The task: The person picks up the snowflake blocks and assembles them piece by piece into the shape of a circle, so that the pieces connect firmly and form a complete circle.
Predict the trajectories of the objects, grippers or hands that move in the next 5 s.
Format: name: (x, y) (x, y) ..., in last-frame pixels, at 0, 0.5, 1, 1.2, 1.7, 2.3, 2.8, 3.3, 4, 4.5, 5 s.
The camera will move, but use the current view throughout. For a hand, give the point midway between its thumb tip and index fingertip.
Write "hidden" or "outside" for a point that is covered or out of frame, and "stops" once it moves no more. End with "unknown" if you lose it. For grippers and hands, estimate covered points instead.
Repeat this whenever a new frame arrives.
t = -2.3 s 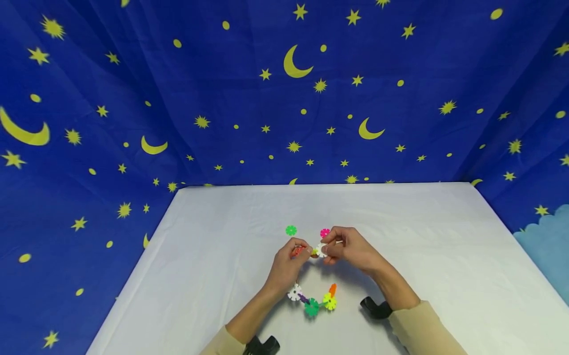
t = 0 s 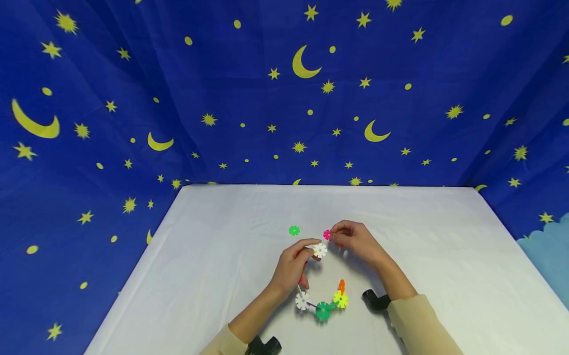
pink snowflake block: (328, 235) (328, 234) (331, 234) (331, 236) (331, 239) (333, 246) (333, 250) (332, 255) (330, 254) stops
right hand: (329, 236) (328, 233) (330, 235) (331, 236) (332, 239) (335, 246) (336, 251) (334, 257) (331, 256) (328, 257) (325, 256)

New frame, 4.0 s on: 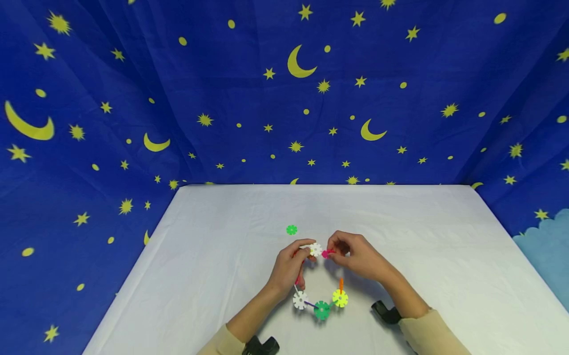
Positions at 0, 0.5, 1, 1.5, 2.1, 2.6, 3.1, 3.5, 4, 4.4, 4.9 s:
white snowflake block: (316, 249) (316, 250) (316, 251) (314, 254) (300, 245) (294, 246) (288, 246) (287, 247) (290, 248) stops
pink snowflake block: (326, 253) (325, 253) (323, 253) (320, 254) (311, 248) (302, 246) (305, 250) (305, 250) (307, 252) stops
light green snowflake block: (292, 230) (292, 230) (292, 230) (292, 230) (292, 230) (292, 230) (292, 230) (295, 231) (318, 240) (325, 246) (328, 247)
left hand: (310, 246) (311, 247) (312, 248) (310, 250) (302, 245) (297, 242) (299, 244) (299, 245) (301, 247) stops
right hand: (327, 255) (325, 256) (322, 255) (319, 255) (318, 236) (310, 232) (299, 232) (298, 239) (322, 244) (327, 248) (327, 248)

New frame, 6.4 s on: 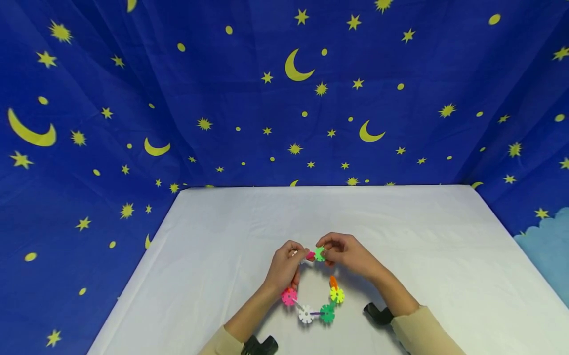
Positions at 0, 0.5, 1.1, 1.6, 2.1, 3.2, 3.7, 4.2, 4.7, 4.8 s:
multicolored snowflake block chain: (308, 312) (307, 311) (311, 314) (312, 315) (314, 310) (316, 301) stops

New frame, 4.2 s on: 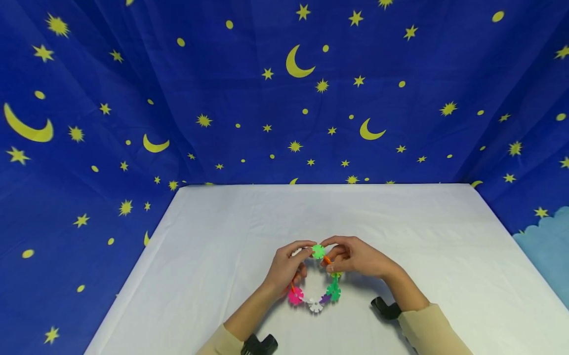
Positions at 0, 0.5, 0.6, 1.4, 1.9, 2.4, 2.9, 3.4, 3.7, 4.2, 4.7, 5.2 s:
multicolored snowflake block chain: (316, 299) (316, 300) (316, 300) (314, 301) (313, 301) (313, 301) (314, 301) (322, 290) (323, 289) (322, 290) (324, 281) (331, 278)
white snowflake block: (297, 252) (298, 253) (298, 253) (297, 257) (296, 257) (296, 258) (295, 257) (295, 252) (294, 252) (295, 255) (309, 247) (314, 250)
light green snowflake block: (318, 251) (320, 253) (320, 253) (320, 256) (319, 258) (319, 258) (318, 256) (318, 248) (316, 247) (318, 251) (327, 244) (330, 243)
right hand: (322, 258) (322, 258) (321, 259) (321, 260) (319, 263) (319, 262) (318, 262) (321, 248) (319, 245) (320, 248) (329, 244) (334, 246)

